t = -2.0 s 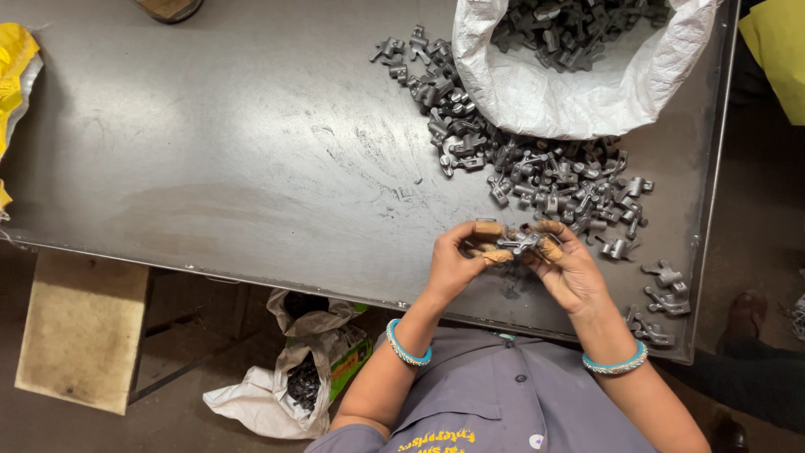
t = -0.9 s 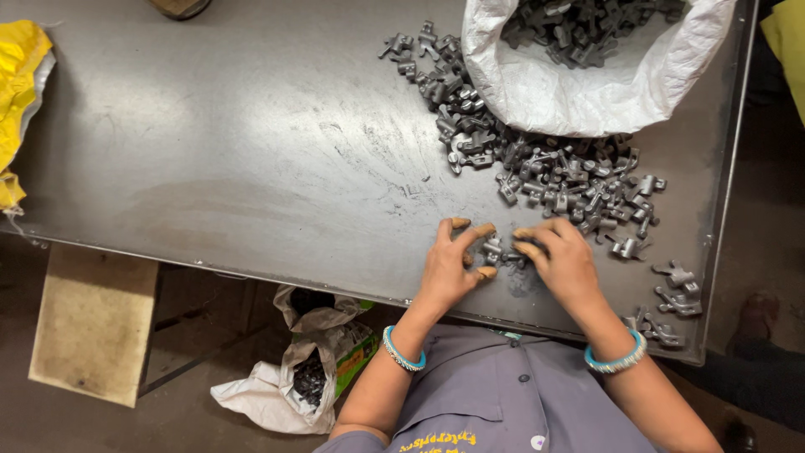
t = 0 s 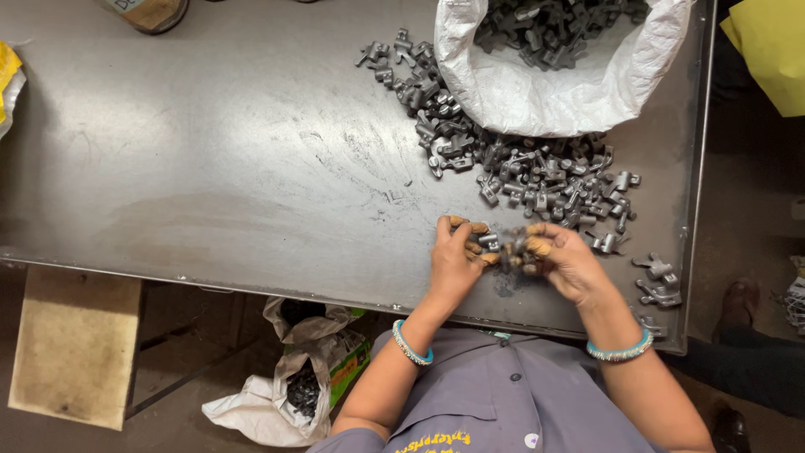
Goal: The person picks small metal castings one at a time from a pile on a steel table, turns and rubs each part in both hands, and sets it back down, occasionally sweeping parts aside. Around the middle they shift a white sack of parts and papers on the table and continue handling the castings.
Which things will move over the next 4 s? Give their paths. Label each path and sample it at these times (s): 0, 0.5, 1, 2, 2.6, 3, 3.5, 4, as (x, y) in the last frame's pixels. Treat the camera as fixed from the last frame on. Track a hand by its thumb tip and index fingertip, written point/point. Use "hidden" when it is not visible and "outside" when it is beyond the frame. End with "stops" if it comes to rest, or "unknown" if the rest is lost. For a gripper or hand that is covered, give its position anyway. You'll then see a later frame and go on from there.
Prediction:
small metal casting: hidden hidden hidden (498, 237) (498, 243) (516, 245) (579, 217) hidden
left hand: (485, 255)/(480, 229) (451, 235)/(446, 220) (486, 246)/(485, 228) (445, 163)/(446, 96) (447, 216)/(440, 151) (456, 261)/(450, 197) (466, 267)/(449, 198) (504, 253)/(498, 248)
right hand: (528, 237)/(524, 230) (490, 258)/(491, 224) (518, 242)/(513, 233) (495, 253)/(499, 227) (511, 254)/(519, 234) (535, 245)/(525, 234) (593, 211)/(599, 197) (515, 269)/(521, 245)

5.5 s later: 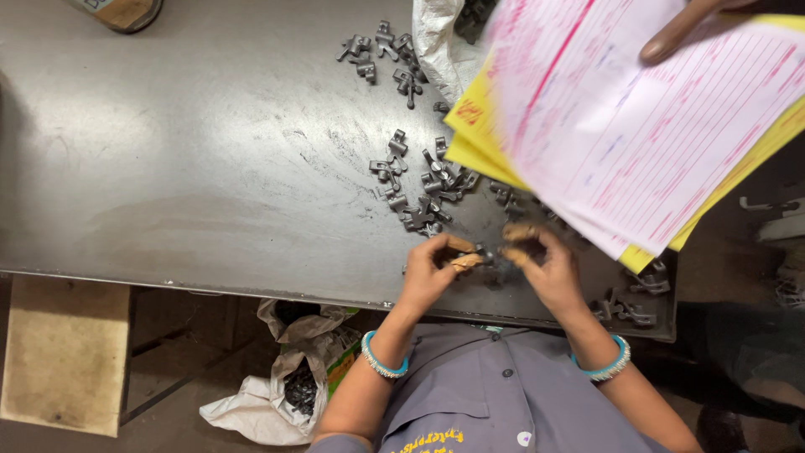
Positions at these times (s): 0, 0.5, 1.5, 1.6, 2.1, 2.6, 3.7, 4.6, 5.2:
white woven sack of castings: (448, 38) (448, 38) (448, 38) (448, 38) hidden hidden outside outside outside
pink and yellow paper forms: (635, 120) (635, 120) (387, 194) (318, 199) (275, 203) (243, 207) (711, 103) (675, 81) (724, 92)
small metal casting: (481, 257) (351, 242) (265, 270) (244, 283) (250, 399) hidden hidden hidden hidden
left hand: (467, 259)/(469, 247) (340, 243)/(335, 236) (256, 269)/(249, 269) (229, 285)/(223, 285) (219, 398)/(222, 403) (217, 418)/(229, 421) outside (604, 143)/(645, 107) outside
right hand: (507, 255)/(514, 233) (681, 220)/(701, 193) (476, 214)/(487, 172) (424, 210)/(428, 170) unknown

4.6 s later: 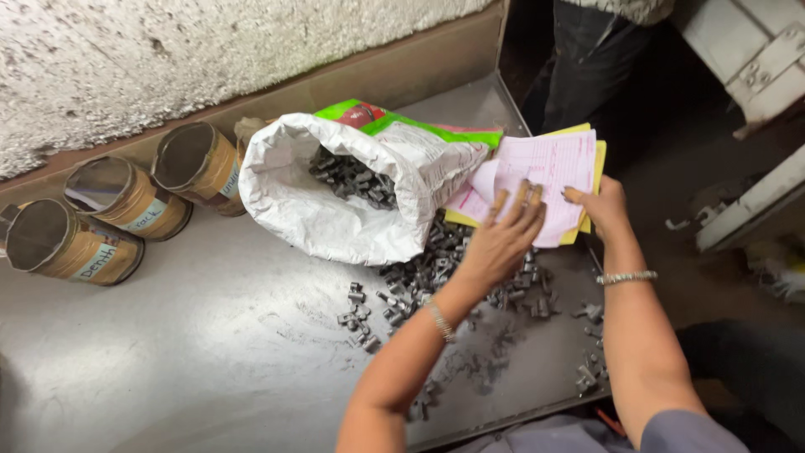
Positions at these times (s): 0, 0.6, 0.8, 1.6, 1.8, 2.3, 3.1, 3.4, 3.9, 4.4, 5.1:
white woven sack of castings: (358, 182) (363, 176) (361, 178) (332, 249) (330, 251) (340, 243) (343, 235) (352, 234) (348, 191) (331, 157) (352, 212)
pink and yellow paper forms: (535, 186) (582, 173) (579, 174) (522, 123) (505, 136) (503, 148) stops
left hand: (521, 234)/(534, 202) (293, 126)/(261, 95) (289, 161)/(251, 148) (227, 303)/(222, 310) (223, 295)/(221, 307) (263, 277)/(205, 290) (281, 294)/(219, 304) (308, 293)/(241, 326) (308, 224)/(313, 214) (304, 194)/(304, 188) (269, 238)/(262, 243)
right hand: (562, 188)/(569, 174) (629, 189)/(634, 175) (634, 194)/(640, 174) (548, 147)/(552, 135) (529, 151)/(534, 143) (546, 250)/(533, 225) (504, 155)/(499, 138) (476, 230)/(471, 214) (402, 156)/(403, 153) (385, 127)/(378, 116) (455, 227)/(462, 206)

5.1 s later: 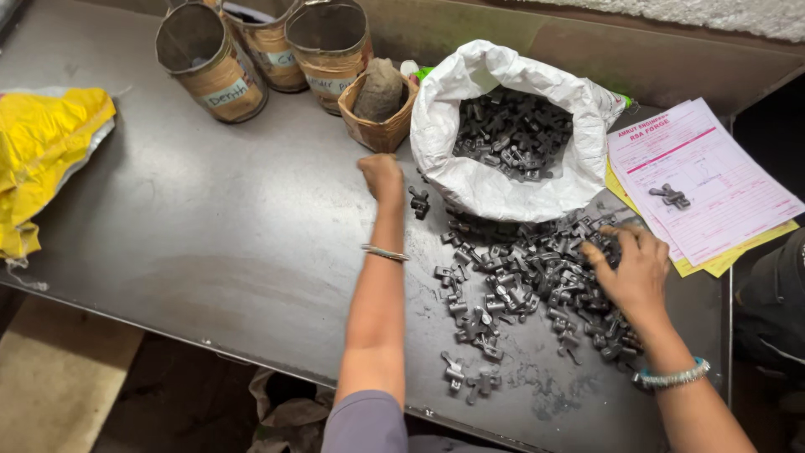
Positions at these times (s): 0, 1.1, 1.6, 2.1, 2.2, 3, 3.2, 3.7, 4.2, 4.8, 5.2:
small metal casting: hidden hidden (556, 361) (548, 399) (545, 395) (517, 379) hidden hidden hidden hidden hidden
small metal casting: hidden hidden hidden hidden hidden hidden hidden (540, 363) (532, 395) (530, 381) (527, 402)
left hand: (395, 154)/(383, 155) (459, 407)/(435, 337) (474, 380)/(460, 313) (469, 342)/(452, 274) (466, 342)/(445, 282) (507, 366)/(499, 365) (503, 322)/(486, 323) (491, 345)/(483, 321) (519, 383)/(515, 377) (505, 377)/(509, 359) (508, 386)/(507, 378)
right hand: (586, 251)/(605, 234) (574, 404)/(584, 367) (547, 366)/(555, 345) (540, 410)/(551, 385) (541, 404)/(554, 382) (530, 381)/(531, 367) (537, 363)/(557, 341) (536, 377)/(558, 356) (548, 397)/(541, 384) (548, 395)/(565, 375) (545, 415)/(555, 380)

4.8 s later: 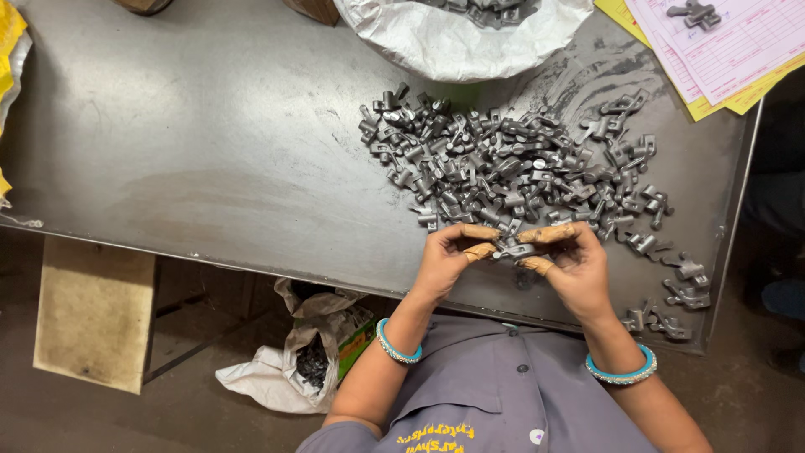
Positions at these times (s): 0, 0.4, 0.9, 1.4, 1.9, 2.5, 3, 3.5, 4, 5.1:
small metal casting: (512, 249) (509, 269) hidden hidden hidden hidden hidden hidden hidden hidden
small metal casting: hidden hidden (504, 246) (524, 258) hidden hidden hidden hidden hidden hidden
small metal casting: hidden hidden hidden hidden (548, 223) (524, 259) (515, 257) hidden hidden hidden
small metal casting: hidden hidden hidden hidden hidden hidden hidden (530, 215) (531, 265) hidden
left hand: (487, 249)/(491, 231) (491, 257)/(491, 249) (465, 196)/(461, 165) (489, 253)/(497, 235) (464, 181)/(454, 148) (503, 268)/(500, 239) (502, 253)/(496, 246) (480, 215)/(476, 193) (506, 264)/(512, 242) (496, 244)/(491, 215)
right hand: (529, 261)/(546, 240) (527, 279)/(537, 246) (507, 258)/(511, 231) (548, 256)/(533, 249) (539, 234)/(554, 214) (550, 265)/(553, 244) (529, 259)/(529, 244) (524, 222)/(545, 209) (554, 269)/(535, 251) (549, 247)/(556, 223)

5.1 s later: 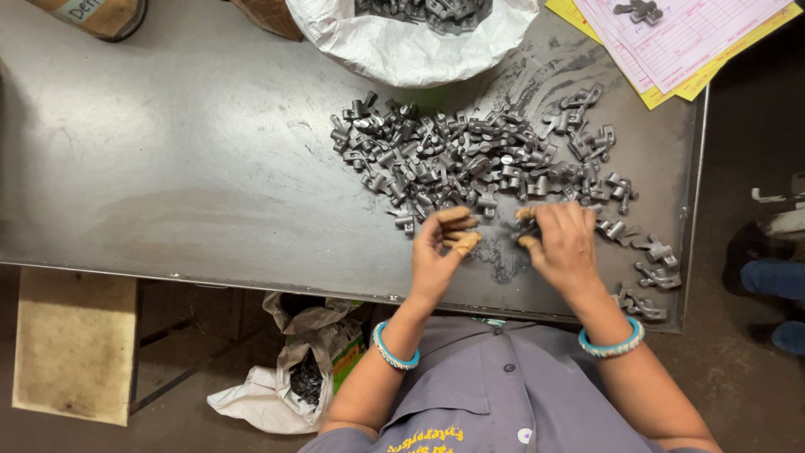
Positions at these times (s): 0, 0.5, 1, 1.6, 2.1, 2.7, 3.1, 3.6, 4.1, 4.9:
small metal casting: (525, 229) (507, 252) hidden hidden hidden hidden hidden hidden hidden hidden
small metal casting: hidden hidden hidden (487, 256) (495, 228) (470, 216) hidden hidden hidden hidden
small metal casting: hidden hidden hidden hidden hidden hidden (504, 211) (504, 227) (506, 238) hidden
left hand: (474, 240)/(467, 213) (482, 249)/(484, 225) (431, 170)/(424, 160) (426, 213)/(408, 187) (478, 240)/(473, 208) (452, 217)/(464, 209) (439, 122)/(428, 92) (480, 240)/(484, 211) (484, 247)/(487, 232) (454, 210)/(455, 199)
right hand: (527, 240)/(530, 215) (531, 250)/(517, 243) (541, 229)/(534, 209) (484, 255)/(489, 242) (514, 231)/(502, 226) (485, 225)/(500, 191) (494, 221)/(503, 198) (523, 236)/(512, 225) (525, 238)/(509, 226) (480, 244)/(494, 212)

